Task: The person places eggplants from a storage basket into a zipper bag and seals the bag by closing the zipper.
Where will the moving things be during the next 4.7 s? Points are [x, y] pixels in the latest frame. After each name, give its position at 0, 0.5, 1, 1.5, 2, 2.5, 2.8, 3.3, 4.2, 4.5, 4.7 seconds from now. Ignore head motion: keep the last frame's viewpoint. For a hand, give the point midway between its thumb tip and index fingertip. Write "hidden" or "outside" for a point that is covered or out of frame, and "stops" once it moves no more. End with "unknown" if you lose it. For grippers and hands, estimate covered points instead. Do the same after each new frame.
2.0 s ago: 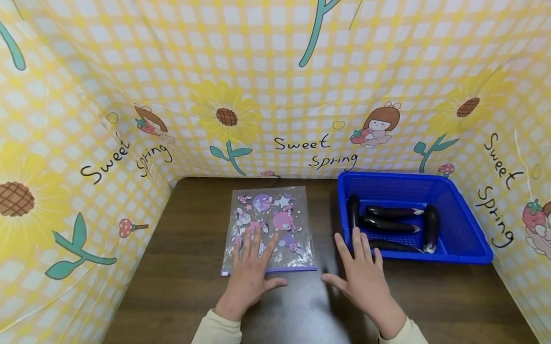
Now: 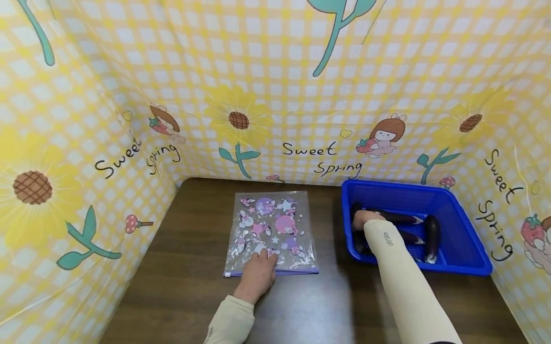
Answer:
dark purple eggplant: [357, 225] [361, 215] [363, 211] [355, 216] [318, 257] [300, 293] [300, 291] [301, 274] [300, 262] [301, 260] [301, 253]
right hand: [347, 226] [348, 219] [350, 209] [344, 216] [313, 263] [296, 298] [296, 293] [296, 286] [293, 288] [297, 288] [297, 284]

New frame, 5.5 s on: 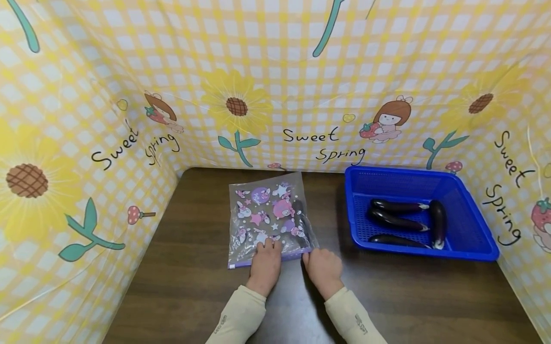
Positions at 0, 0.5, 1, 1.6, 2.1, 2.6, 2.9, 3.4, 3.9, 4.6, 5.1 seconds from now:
dark purple eggplant: [398, 222] [398, 222] [398, 222] [398, 222] [395, 220] [392, 219] [392, 220] [375, 221] [342, 240] [311, 281] [303, 277]
right hand: [302, 257] [303, 247] [304, 251] [358, 215] unknown

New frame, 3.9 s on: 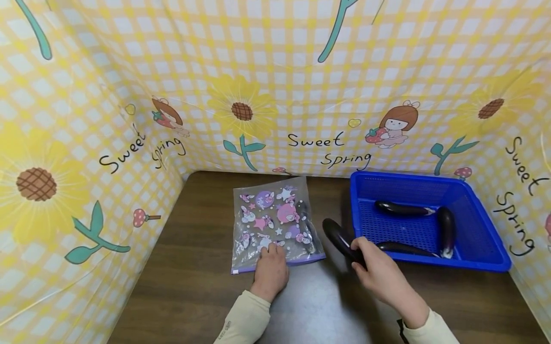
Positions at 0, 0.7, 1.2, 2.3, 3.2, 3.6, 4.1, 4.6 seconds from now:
dark purple eggplant: [346, 247] [314, 287] [306, 284] [300, 259] [297, 241] [298, 239] stops
right hand: [343, 256] [312, 288] [302, 286] [294, 276] [295, 268] [297, 265] [296, 262] [315, 232]

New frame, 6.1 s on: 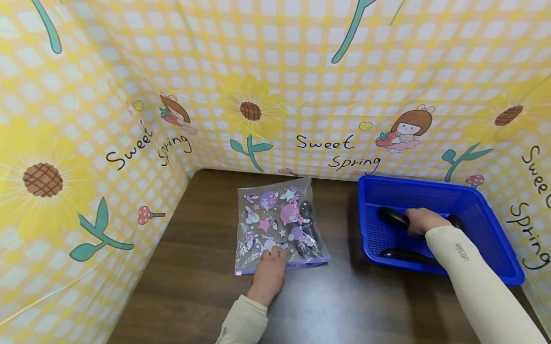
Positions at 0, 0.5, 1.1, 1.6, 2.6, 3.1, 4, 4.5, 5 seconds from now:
dark purple eggplant: [406, 222] [399, 214] [331, 265] [310, 290] [300, 271] [300, 270] [290, 244] [289, 241] [287, 239]
right hand: [398, 226] [384, 217] [322, 271] [302, 291] [293, 272] [304, 290] [289, 267] [292, 270] [333, 245]

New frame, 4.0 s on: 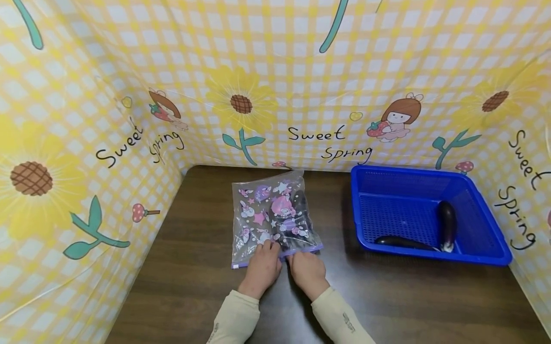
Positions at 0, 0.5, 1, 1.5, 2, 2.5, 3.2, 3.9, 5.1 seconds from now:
dark purple eggplant with green stem: [447, 225] [447, 225] [447, 225] [437, 222] [430, 221] [425, 220] [399, 206] [394, 195] [365, 216]
left hand: [268, 253] [267, 252] [266, 254] [263, 259] [248, 262] [250, 262] stops
right hand: [285, 259] [288, 262] [326, 235] [402, 211] unknown

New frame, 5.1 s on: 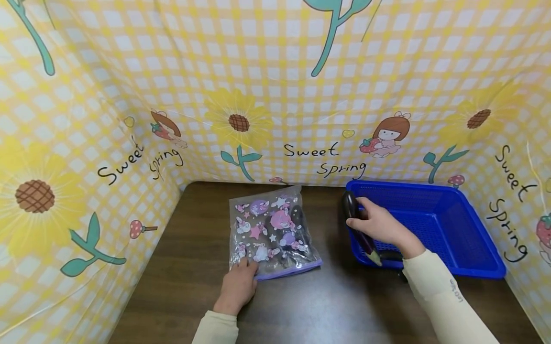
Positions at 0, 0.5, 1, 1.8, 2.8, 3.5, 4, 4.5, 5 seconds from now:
dark purple eggplant with green stem: [357, 227] [346, 253] [332, 276] [289, 296] [285, 279] [286, 279] [273, 264] [268, 251] [267, 249]
right hand: [339, 209] [326, 234] [311, 260] [274, 289] [274, 276] [295, 304] [279, 291] [272, 275] [273, 273]

